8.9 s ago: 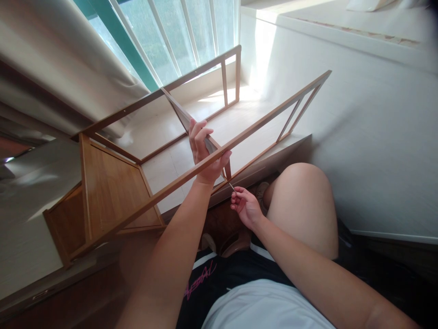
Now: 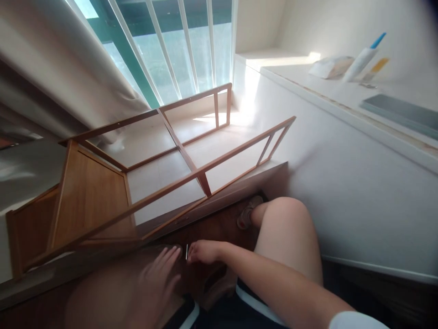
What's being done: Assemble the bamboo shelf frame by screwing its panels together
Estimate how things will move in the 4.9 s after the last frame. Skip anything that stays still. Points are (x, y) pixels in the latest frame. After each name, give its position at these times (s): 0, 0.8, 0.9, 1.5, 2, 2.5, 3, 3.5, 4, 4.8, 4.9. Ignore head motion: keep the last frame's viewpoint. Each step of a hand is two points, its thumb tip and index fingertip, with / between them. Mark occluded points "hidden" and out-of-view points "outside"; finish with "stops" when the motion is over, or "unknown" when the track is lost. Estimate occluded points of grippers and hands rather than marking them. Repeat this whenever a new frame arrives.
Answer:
small metal hex key: (187, 252) hidden hidden hidden hidden hidden (202, 251) (216, 209) (213, 206) stops
left hand: (172, 280)/(178, 259) outside outside (169, 297)/(175, 303) (208, 267)/(208, 276) (208, 251)/(206, 262) (202, 252)/(203, 256) (196, 206)/(196, 199) (199, 205)/(203, 200) stops
right hand: (186, 266)/(189, 270) (290, 321)/(294, 323) (291, 316)/(295, 323) (277, 259)/(281, 261) (218, 281)/(216, 266) (207, 254)/(209, 260) (205, 252)/(209, 262) (220, 214)/(223, 221) (217, 211)/(219, 218) stops

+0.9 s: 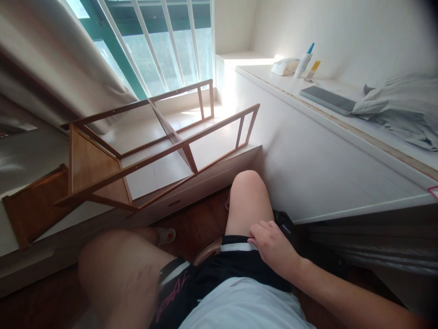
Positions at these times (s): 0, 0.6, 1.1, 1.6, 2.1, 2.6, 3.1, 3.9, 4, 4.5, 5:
small metal hex key: hidden hidden hidden hidden (189, 207) (201, 181) (198, 180) stops
left hand: (153, 286)/(158, 280) (164, 243)/(168, 246) (193, 215)/(194, 223) (194, 207)/(192, 216) (189, 207)/(189, 211) (183, 177)/(183, 173) (186, 177)/(190, 175) (186, 178)/(190, 175) (186, 178)/(190, 175) (184, 178)/(189, 177) (196, 182)/(199, 184)
right hand: (251, 238)/(254, 243) (245, 207)/(248, 209) (199, 220)/(198, 212) (193, 209)/(195, 216) (191, 208)/(195, 215) (204, 184)/(207, 190) (202, 183)/(204, 189) (202, 182)/(204, 189) (201, 182)/(204, 190) (197, 183)/(199, 188) (199, 182)/(201, 187)

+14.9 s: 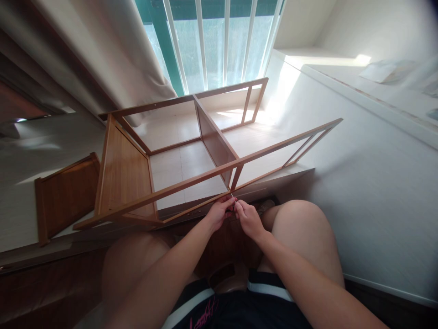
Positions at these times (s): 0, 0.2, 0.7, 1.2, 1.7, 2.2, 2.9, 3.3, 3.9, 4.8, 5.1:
bamboo shelf frame: (214, 141) (214, 141) (214, 141) (214, 141) (214, 141) (214, 141) (214, 141) (214, 141) (211, 141) (210, 140) (204, 138)
small metal hex key: (233, 196) (233, 197) (234, 197) (234, 198) (235, 199) (235, 199) (234, 199) (234, 202) (231, 205) (214, 222) (222, 230)
left hand: (235, 199)/(236, 200) (236, 199)/(236, 201) (235, 198)/(237, 200) (234, 198)/(238, 200) (234, 198)/(238, 200) (234, 198)/(237, 200) (235, 199)/(236, 201) (232, 196)/(236, 199) (227, 193)/(230, 196) (200, 203)/(205, 198) (191, 199)/(197, 196)
right hand: (238, 203)/(237, 213) (238, 203)/(237, 214) (238, 203)/(236, 214) (238, 203)/(235, 213) (237, 202)/(235, 212) (236, 202)/(235, 212) (237, 204)/(235, 214) (236, 207)/(238, 217) (235, 210)/(236, 220) (221, 219)/(225, 230) (224, 223)/(229, 231)

